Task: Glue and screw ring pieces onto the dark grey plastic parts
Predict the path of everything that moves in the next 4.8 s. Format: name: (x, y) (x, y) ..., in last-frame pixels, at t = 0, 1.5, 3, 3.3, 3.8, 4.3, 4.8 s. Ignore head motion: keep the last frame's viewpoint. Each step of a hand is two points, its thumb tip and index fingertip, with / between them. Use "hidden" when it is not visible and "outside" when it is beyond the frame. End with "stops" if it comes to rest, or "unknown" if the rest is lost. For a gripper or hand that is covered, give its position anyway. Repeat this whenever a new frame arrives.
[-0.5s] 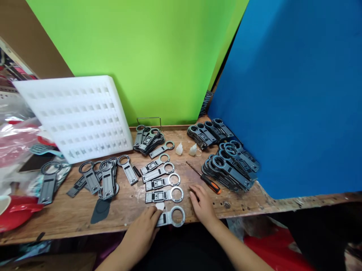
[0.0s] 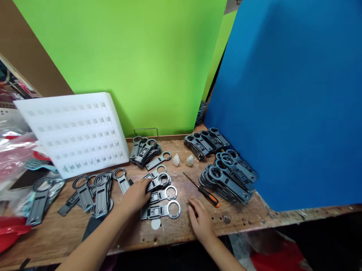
dark grey plastic part with ring: (152, 183) (158, 157) stops
dark grey plastic part with ring: (153, 175) (153, 175) (164, 194) (161, 204) (160, 192) (163, 167) (161, 167)
dark grey plastic part with ring: (159, 196) (159, 196) (165, 197) (164, 207) hidden hidden hidden
left hand: (148, 191)/(152, 179) (159, 160)/(159, 154) (159, 200)/(163, 186) (154, 209)/(160, 195) (157, 199)/(159, 186) (163, 173)/(162, 163) (132, 186)/(129, 176)

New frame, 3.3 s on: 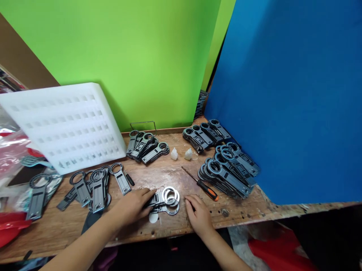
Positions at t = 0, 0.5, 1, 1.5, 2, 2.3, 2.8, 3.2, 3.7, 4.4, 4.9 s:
dark grey plastic part with ring: (159, 198) (157, 186) (161, 162) stops
dark grey plastic part with ring: (120, 178) (120, 178) (120, 178) (118, 179) (122, 181) (148, 191) (149, 204) (153, 206) (153, 202) (159, 203) (158, 205)
left hand: (150, 204)/(157, 190) (154, 194)/(156, 181) (160, 168)/(159, 157) (129, 181)/(125, 172) (118, 194)/(116, 183) (145, 211)/(142, 191) (146, 198)/(154, 196) (149, 206)/(158, 198) (157, 209)/(157, 197) (157, 208)/(161, 194) (155, 202)/(159, 198)
right hand: (188, 201)/(183, 197) (188, 201)/(183, 198) (187, 202)/(183, 199) (185, 203)/(182, 200) (182, 208)/(179, 203) (160, 202)/(157, 192) (157, 210)/(153, 208) (156, 213)/(154, 213) (183, 206)/(180, 204) (161, 215)/(166, 225) (163, 211)/(160, 205)

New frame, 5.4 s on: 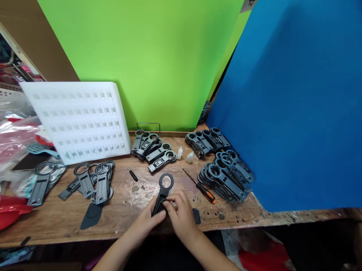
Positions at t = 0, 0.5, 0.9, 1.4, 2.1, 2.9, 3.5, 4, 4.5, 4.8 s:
dark grey plastic part with ring: (162, 197) (160, 183) stops
dark grey plastic part with ring: (102, 184) (102, 184) (98, 180) (96, 179) (132, 192) (165, 199) (165, 194) stops
dark grey plastic part with ring: hidden hidden hidden hidden (108, 185) (108, 185) (108, 185) (107, 188) (146, 210) (150, 211)
left hand: (163, 206)/(166, 194) (161, 189)/(164, 178) (116, 182)/(109, 174) (106, 181)/(102, 176) (136, 183)/(143, 186) (163, 208)/(168, 195) (154, 196)/(155, 187) (116, 178)/(110, 169) (144, 196)/(147, 191) (152, 199)/(154, 193)
right hand: (166, 202)/(166, 202) (180, 198)/(178, 194) (177, 199)/(176, 196) (178, 200)/(176, 197) (151, 221)/(150, 222) (182, 193)/(178, 189) (181, 190)/(180, 184) (184, 190)/(183, 185) (145, 210)/(149, 192) (145, 214)/(149, 196)

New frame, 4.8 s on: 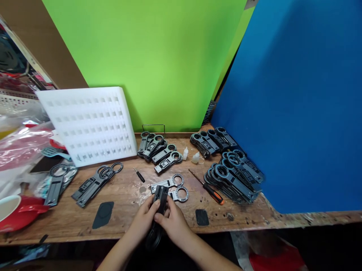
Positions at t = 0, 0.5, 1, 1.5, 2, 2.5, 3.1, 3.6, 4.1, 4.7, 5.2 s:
orange and black screwdriver: (208, 189) (208, 189) (208, 189) (208, 189) (208, 189) (196, 215) (180, 232) (181, 237) (180, 238) (181, 236) (182, 232)
dark grey plastic part with ring: (159, 212) (172, 216) (163, 216) (167, 208) (159, 201) (145, 190) (137, 187) (134, 195) (138, 194) (142, 191) (149, 185)
dark grey plastic part with ring: (154, 211) (143, 217) (131, 187) stops
left hand: (161, 200)/(162, 194) (150, 194)/(151, 193) (152, 201)/(161, 201) (165, 202)/(170, 197) (158, 199)/(164, 194) (142, 182)/(150, 185) (136, 188)/(139, 187) (136, 199)/(136, 194) (140, 196)/(141, 193) (146, 190)/(145, 192) (153, 186)/(151, 188)
right hand: (154, 214)/(158, 197) (168, 205)/(169, 199) (173, 227)/(159, 223) (171, 213)/(169, 205) (192, 204)/(188, 198) (200, 217)/(193, 210) (189, 237)/(182, 234) (193, 234)/(190, 247) (188, 245)/(179, 233) (186, 242)/(176, 231) (189, 236)/(178, 230)

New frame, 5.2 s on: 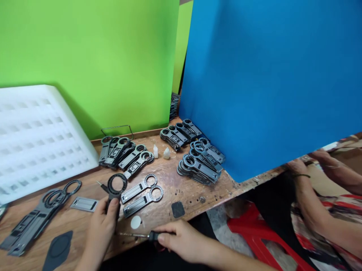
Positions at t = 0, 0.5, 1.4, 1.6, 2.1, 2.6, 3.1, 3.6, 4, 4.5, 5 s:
orange and black screwdriver: (152, 236) (182, 188) (187, 181) (187, 181) (187, 181) (187, 181) (187, 181) (187, 181) (187, 181) (187, 181) (183, 189)
dark grey plastic part with ring: (114, 197) (117, 205) (124, 221) (135, 228) (142, 230) (141, 217) stops
dark grey plastic part with ring: (92, 205) (92, 205) (92, 205) (92, 205) (92, 205) (92, 205) (90, 209) (131, 226) (133, 225) (119, 230) (103, 214)
right hand: (159, 238)/(149, 235) (186, 194)/(182, 184) (137, 249)/(138, 245) (143, 231)/(145, 232) (165, 205)/(162, 203) (164, 202)/(161, 198) (167, 199)/(166, 194) (136, 241)/(133, 221) (137, 234)/(137, 233) (170, 206)/(167, 203) (184, 195)/(184, 189)

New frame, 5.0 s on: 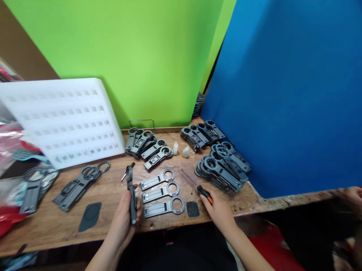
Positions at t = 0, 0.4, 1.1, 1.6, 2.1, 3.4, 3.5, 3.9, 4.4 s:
orange and black screwdriver: (201, 190) (166, 235) (167, 243) (165, 241) (194, 204) (205, 182) stops
dark grey plastic part with ring: (164, 208) (164, 208) (164, 208) (164, 208) (164, 208) (164, 208) (164, 208) (163, 203) (163, 200)
dark grey plastic part with ring: (132, 194) (124, 188) (129, 198) (131, 194) (125, 188) (162, 212) (159, 213) (165, 222) (166, 219)
left hand: (132, 189)/(139, 185) (128, 189)/(127, 186) (133, 200)/(130, 192) (136, 195)/(134, 188) (131, 188)/(131, 186) (162, 224)/(163, 207) (158, 225)/(163, 209) (164, 233)/(170, 216) (165, 228)/(170, 215)
right hand: (202, 196)/(201, 190) (171, 235)/(164, 240) (172, 235)/(163, 252) (168, 239)/(172, 256) (195, 206)/(192, 202) (177, 207)/(175, 209) (181, 200)/(179, 197) (175, 194)/(173, 186) (176, 190)/(174, 183)

